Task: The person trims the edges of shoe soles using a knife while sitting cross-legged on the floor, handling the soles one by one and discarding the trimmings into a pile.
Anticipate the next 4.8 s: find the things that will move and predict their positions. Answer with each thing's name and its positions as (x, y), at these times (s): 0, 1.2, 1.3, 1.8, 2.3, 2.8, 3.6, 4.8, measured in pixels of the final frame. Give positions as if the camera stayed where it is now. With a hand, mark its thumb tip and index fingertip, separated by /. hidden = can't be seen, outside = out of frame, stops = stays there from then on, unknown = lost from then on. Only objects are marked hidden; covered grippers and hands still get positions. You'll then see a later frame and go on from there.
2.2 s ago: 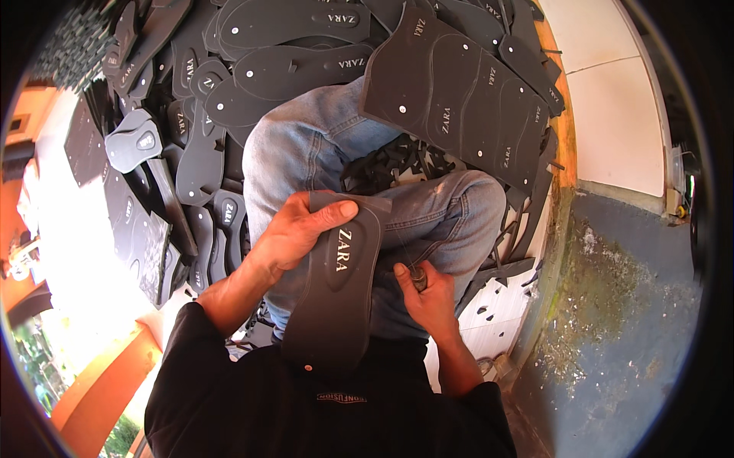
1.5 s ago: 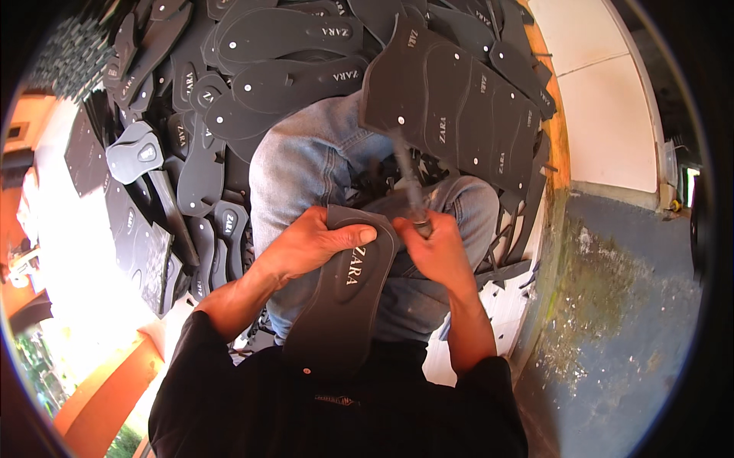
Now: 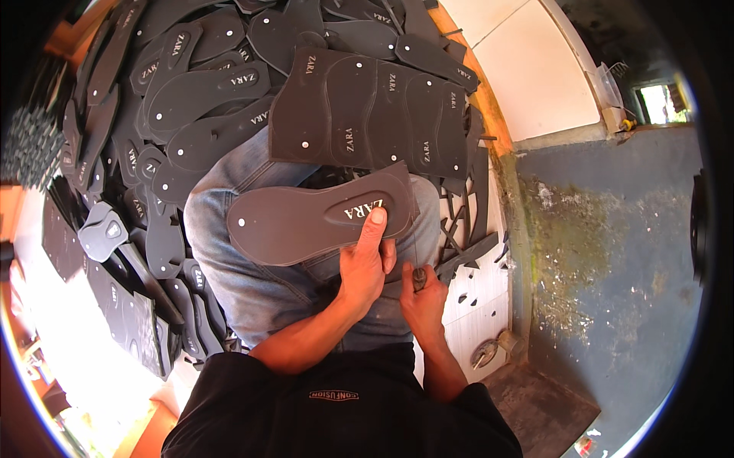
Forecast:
knife: (420, 273) (420, 301) (419, 302) (397, 243) (403, 225) (406, 231) (464, 284) (398, 331)
black ZARA sole: (319, 220) (320, 252) (317, 253) (292, 254) (157, 26) (164, 25) stops
black sheet of uncut ZARA soles: (369, 114) (369, 114) (369, 114) (369, 114) (369, 114) (377, 107) (377, 215) (365, 234)
left hand: (376, 209)/(386, 215) (367, 279)/(372, 278) (366, 282)/(370, 279) (363, 311)/(365, 295) (230, 70)/(234, 88) (317, 122)/(317, 116) (319, 280)/(323, 268) (323, 301)/(327, 292)
right hand: (406, 266)/(413, 283) (406, 305)/(416, 320) (406, 307)/(415, 321) (379, 258)/(385, 261) (385, 241)/(392, 254) (387, 241)/(393, 256) (435, 291)/(436, 297) (386, 336)/(397, 346)

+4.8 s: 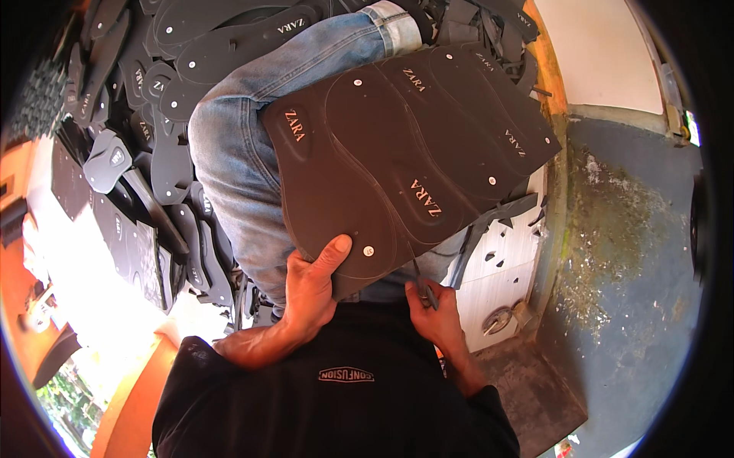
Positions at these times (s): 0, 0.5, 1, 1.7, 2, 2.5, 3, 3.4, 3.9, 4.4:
knife: (421, 283) (413, 268) hidden hidden hidden (338, 99) (389, 2) (332, 132) (520, 213) (542, 174)
black sheet of uncut ZARA soles: (404, 163) (400, 155) (397, 155) (398, 155) (399, 154) (437, 130) (450, 109) stops
black ZARA sole: hidden hidden hidden hidden hidden (327, 193) (265, 221) (190, 192) (267, 242) (275, 253)
left hand: (344, 237)/(350, 226) (346, 241)/(350, 230) (344, 243)/(347, 230) (348, 248)/(352, 236) (352, 243)/(360, 241) (341, 255)/(349, 251) (229, 279)/(242, 261) (94, 230)/(118, 190) (240, 162)/(248, 157) (258, 169)/(263, 161)
right hand: (408, 286)/(417, 300) (398, 265)/(403, 264) (380, 251)/(384, 226) (342, 210)/(354, 183) (339, 202)/(354, 176) (324, 160)/(342, 136) (358, 22)/(363, 50) (281, 174)/(291, 181) (502, 203)/(484, 209) (524, 154)/(515, 153)

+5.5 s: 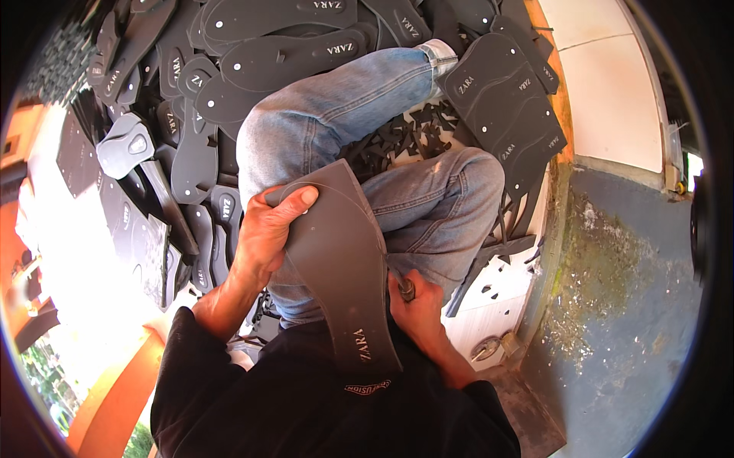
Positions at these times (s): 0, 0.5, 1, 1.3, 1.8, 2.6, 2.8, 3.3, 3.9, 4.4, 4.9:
knife: (405, 286) (409, 277) (409, 256) (387, 202) (415, 256) (443, 156) (513, 129) (499, 248) (460, 253) (437, 220) (437, 271)
black ZARA sole: (344, 263) (350, 263) (352, 264) (350, 252) (353, 275) (363, 275) (396, 244) (399, 173) (367, 186) (363, 218) (358, 241)
left hand: (310, 191)/(318, 189) (320, 193)/(327, 194) (328, 202)/(335, 200) (325, 187)/(328, 187) (348, 209)/(356, 209) (375, 218)/(380, 217) (352, 161)/(375, 187) (439, 214)/(441, 214) (407, 228)/(408, 223) (401, 266)/(403, 257) (317, 152)/(328, 155)
right hand: (390, 276)/(405, 291) (394, 270)/(410, 286) (394, 252)/(408, 262) (368, 207)/(381, 212) (404, 253)/(415, 269) (409, 194)/(416, 210) (454, 161)/(449, 165) (476, 239)/(472, 256) (449, 252)/(454, 268) (424, 218)/(429, 226) (407, 295)/(412, 296)

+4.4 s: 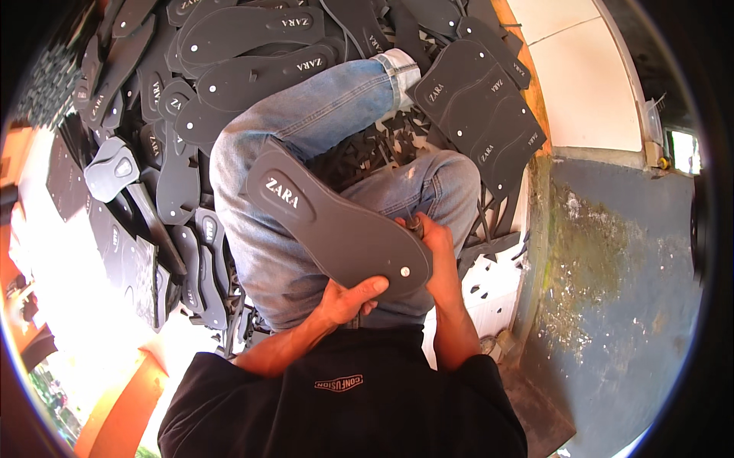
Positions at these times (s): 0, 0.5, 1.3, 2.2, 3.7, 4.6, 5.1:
knife: (413, 226) (418, 275) (390, 245) (489, 220) (440, 218) (468, 208) (464, 208)
black ZARA sole: (339, 229) (339, 249) (326, 289) (331, 169) outside (159, 5) (159, 5)
black ZARA sole: (250, 32) (250, 32) (250, 32) (250, 32) (250, 32) (250, 32) outside
black ZARA sole: (265, 76) (265, 76) (265, 76) (265, 76) (265, 76) (265, 76) (250, 49)
left hand: (380, 273)/(383, 264) (289, 167)/(301, 170) (334, 202)/(332, 210) (389, 179)/(389, 174) outside (279, 62)/(283, 43) (235, 22)/(244, 12)
right hand: (399, 225)/(406, 232) (389, 301)/(395, 302) (377, 242)/(392, 255) (436, 218)/(434, 232) (419, 228)/(422, 244) (438, 221)/(442, 230) (434, 223)/(438, 233)

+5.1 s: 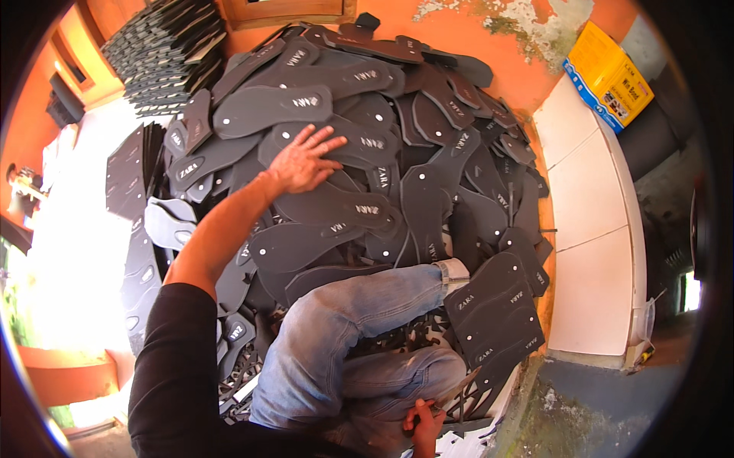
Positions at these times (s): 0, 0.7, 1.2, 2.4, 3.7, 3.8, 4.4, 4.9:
knife: (450, 395) (442, 394) (440, 386) (445, 381) (442, 384) (445, 383) (446, 379) (444, 374)
black ZARA sole: (341, 79) (339, 95) (333, 111) hidden hidden hidden hidden hidden
black ZARA sole: (272, 110) (282, 81) (289, 85) hidden hidden hidden hidden hidden
black ZARA sole: (333, 143) (329, 137) (312, 147) (284, 154) hidden hidden hidden hidden
black ZARA sole: (333, 207) (352, 216) stops
left hand: (329, 174)/(339, 167) (308, 143)/(314, 126) (304, 176)/(299, 151) (275, 184)/(279, 161) (296, 274)/(296, 248) (288, 263)/(286, 237) (283, 240)/(252, 210) (269, 250)/(242, 212)
right hand: (420, 401)/(421, 408) (421, 398)/(420, 409) (414, 393)/(415, 402) (423, 385)/(421, 397) stops

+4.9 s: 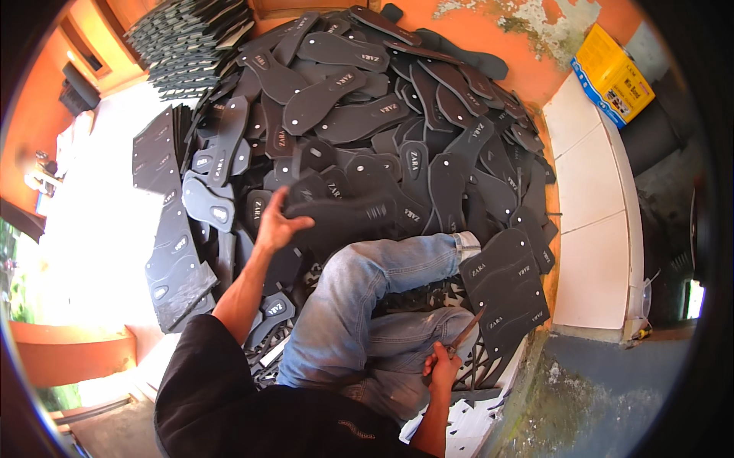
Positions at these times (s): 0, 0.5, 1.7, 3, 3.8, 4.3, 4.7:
knife: (460, 338) (460, 340) (453, 343) (467, 379) (443, 410) (422, 414) (409, 413)
black sheet of uncut ZARA soles: (503, 289) (503, 289) (503, 289) (474, 290) (443, 321) (433, 335) (432, 335)
black ZARA sole: (341, 215) (272, 87) hidden hidden hidden hidden hidden
left hand: (310, 217)/(285, 184) (269, 79)/(236, 84) (478, 266)/(481, 240) (425, 317)/(428, 303) (398, 352)/(401, 351) (396, 354)/(399, 355) (393, 356)/(394, 355)
right hand: (439, 344)/(438, 356) (440, 344)/(438, 356) (433, 347)/(428, 360) (453, 363)/(445, 369) (413, 415)/(416, 412) (404, 423)/(405, 419) (399, 423)/(398, 420)

